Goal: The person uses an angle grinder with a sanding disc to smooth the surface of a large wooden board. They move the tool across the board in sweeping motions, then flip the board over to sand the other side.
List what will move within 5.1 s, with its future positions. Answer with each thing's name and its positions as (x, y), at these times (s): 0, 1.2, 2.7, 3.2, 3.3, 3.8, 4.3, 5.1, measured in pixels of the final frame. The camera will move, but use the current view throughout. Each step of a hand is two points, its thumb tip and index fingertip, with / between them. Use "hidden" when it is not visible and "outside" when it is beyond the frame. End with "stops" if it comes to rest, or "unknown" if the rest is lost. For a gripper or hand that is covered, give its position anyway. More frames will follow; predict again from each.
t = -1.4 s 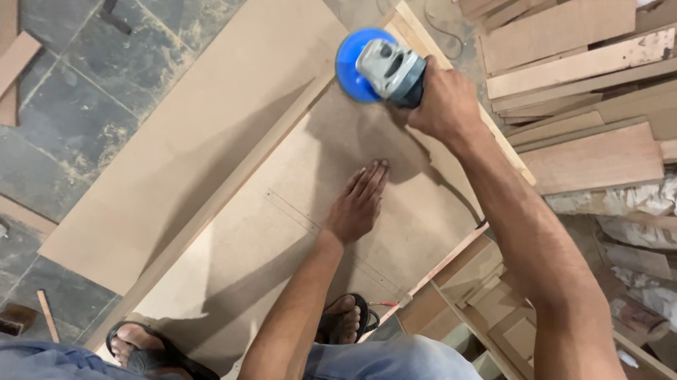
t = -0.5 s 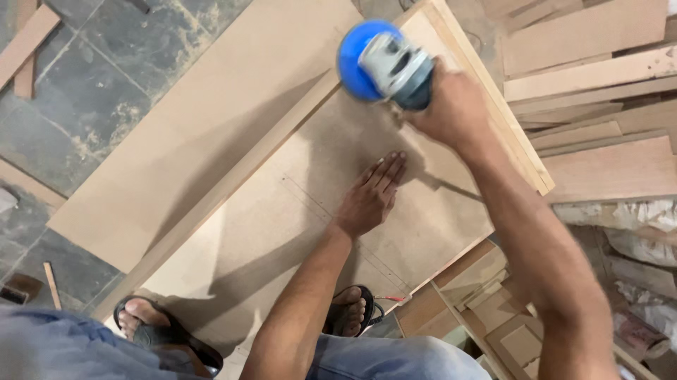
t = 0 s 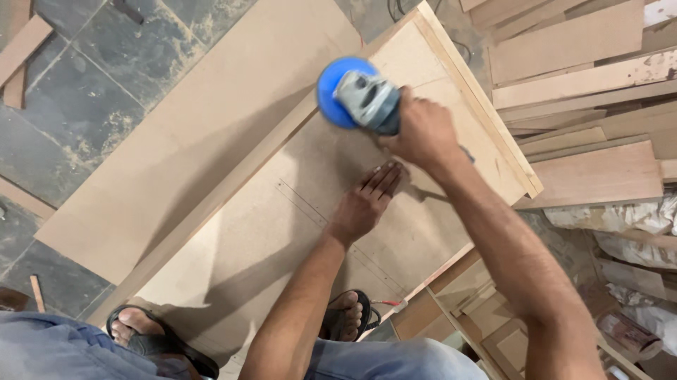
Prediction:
angle grinder with blue sanding disc: (381, 108) (390, 99) (464, 34) (435, 60) (404, 81) (432, 69) (507, 42) (295, 197)
left hand: (383, 198)/(397, 172) (386, 198)/(394, 172) (387, 197)/(396, 172) (386, 197)/(395, 173) (388, 198)/(396, 174) (387, 197)/(396, 173) (386, 196)/(396, 171) (109, 208)/(82, 188)
right hand: (381, 141)/(410, 95) (392, 133)/(417, 92) (452, 72)/(484, 40) (424, 91)/(456, 56) (399, 117)/(432, 78) (422, 109)/(452, 71) (482, 57)/(503, 32) (289, 221)/(309, 189)

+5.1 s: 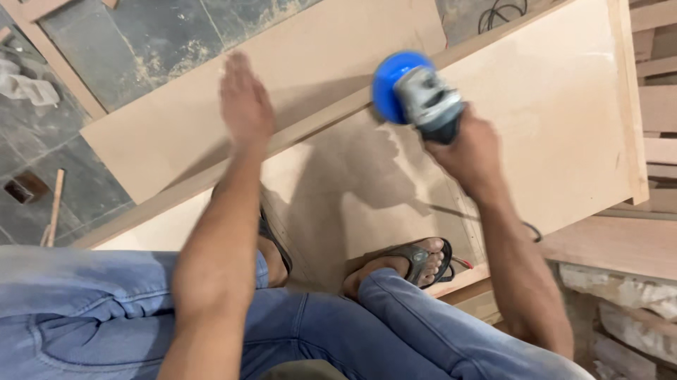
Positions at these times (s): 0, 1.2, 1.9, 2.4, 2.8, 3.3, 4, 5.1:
angle grinder with blue sanding disc: (440, 118) (556, 69) outside (497, 38) (367, 38) (337, 71) outside (655, 204)
left hand: (256, 79)/(242, 51) (443, 121)/(449, 88) (456, 126)/(462, 94) (493, 127)/(477, 123) (482, 147)/(470, 141) (468, 156)/(464, 136) (478, 128)/(482, 99) (436, 116)/(448, 82)
right hand: (423, 140)/(456, 115) (535, 91)/(575, 73) outside/(661, 34) (507, 27)/(471, 38) (377, 72)/(366, 21) (361, 89)/(327, 55) outside (662, 223)/(635, 198)

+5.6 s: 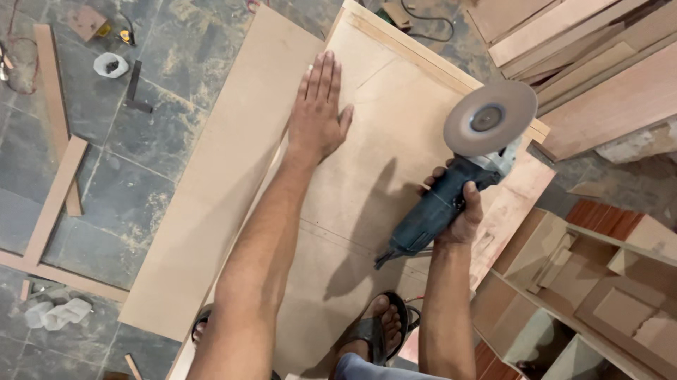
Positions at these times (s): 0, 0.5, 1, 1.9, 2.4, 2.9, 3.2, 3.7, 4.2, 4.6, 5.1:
angle grinder with blue sanding disc: (463, 179) (433, 177) (426, 172) (329, 152) (354, 120) (391, 47) (330, 156) (400, 43) (455, 43) (482, 144) (487, 123)
left hand: (352, 110)/(335, 63) (322, 165)/(306, 125) (328, 150)/(307, 111) (276, 234)/(241, 217) (276, 233)/(240, 216) (276, 234)/(240, 216) (276, 234)/(239, 216) (276, 233)/(242, 215) (283, 223)/(259, 195) (352, 123)/(337, 80) (350, 119)/(354, 72)
right hand: (470, 187)/(451, 163) (436, 184)/(420, 162) (446, 169)/(414, 158) (337, 174)/(345, 141) (359, 145)/(371, 104) (390, 74)/(406, 29) (341, 181)/(349, 143) (396, 73)/(415, 28) (440, 33)/(446, 31) (482, 144)/(469, 131) (489, 126)/(469, 112)

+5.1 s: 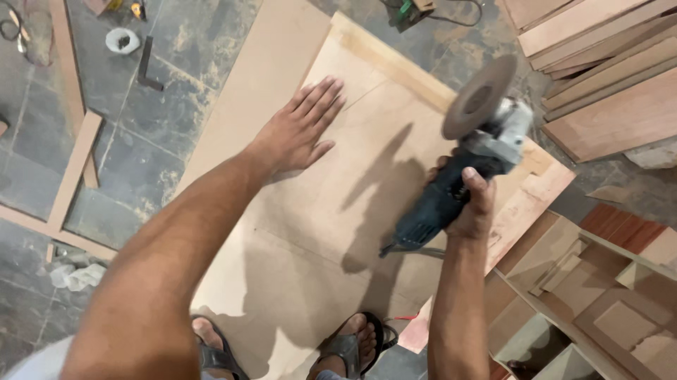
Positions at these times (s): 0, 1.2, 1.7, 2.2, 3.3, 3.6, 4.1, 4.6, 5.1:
angle grinder with blue sanding disc: (472, 165) (409, 96) (383, 75) (386, 82) (378, 75) (371, 73) (437, 126) (492, 156) (385, 82)
left hand: (333, 142)/(339, 93) (314, 134)/(308, 91) (306, 124)/(287, 83) (304, 123)/(288, 83) (315, 132)/(325, 108) (315, 133)/(325, 111) (331, 135)/(340, 110) (362, 148)/(375, 127) (360, 176)/(374, 161)
right hand: (471, 172)/(456, 148) (384, 119)/(424, 110) (362, 103)/(401, 89) (367, 109)/(407, 96) (356, 98)/(399, 84) (352, 99)/(396, 86) (412, 141)/(451, 136) (461, 168)/(500, 171) (366, 109)/(409, 93)

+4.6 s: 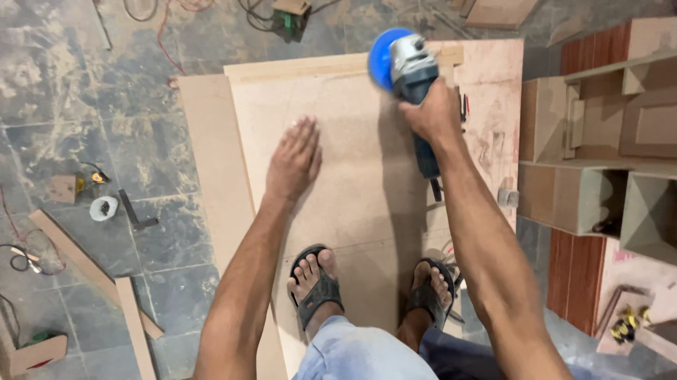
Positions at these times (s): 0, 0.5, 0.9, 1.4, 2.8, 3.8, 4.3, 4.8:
angle grinder with blue sanding disc: (417, 82) (298, 91) (283, 90) (390, 85) (350, 95) (389, 88) (375, 88) (283, 88)
left hand: (319, 149)/(316, 127) (334, 170)/(335, 151) (331, 171)/(334, 159) (349, 164)/(356, 146) (356, 170)/(359, 152) (358, 167)/(361, 147) (359, 169)/(360, 150) (355, 173)/(358, 167)
right hand: (402, 108)/(432, 88) (299, 120)/(321, 85) (288, 118)/(307, 85) (381, 112)/(411, 88) (349, 120)/(371, 93) (383, 115)/(410, 88) (368, 113)/(391, 88) (285, 115)/(301, 80)

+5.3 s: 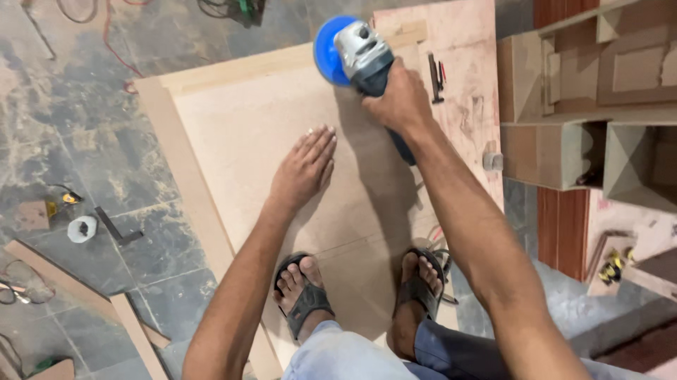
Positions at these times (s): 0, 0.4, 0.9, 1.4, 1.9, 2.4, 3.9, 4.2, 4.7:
angle grinder with blue sanding disc: (372, 72) (434, 63) (482, 58) (358, 75) (302, 83) (398, 68) (459, 56) (441, 56) (367, 74)
left hand: (332, 162)/(335, 138) (345, 145)/(348, 121) (344, 145)/(346, 121) (274, 148)/(251, 116) (249, 139)/(220, 116) (304, 101)/(283, 65) (329, 103)/(319, 64) (324, 98)/(310, 61) (303, 104)/(284, 68)
right hand: (366, 98)/(390, 70) (421, 89)/(449, 63) (467, 83)/(491, 46) (356, 105)/(376, 76) (308, 114)/(322, 80) (391, 98)/(414, 73) (444, 79)/(472, 58) (427, 79)/(453, 52) (369, 101)/(388, 75)

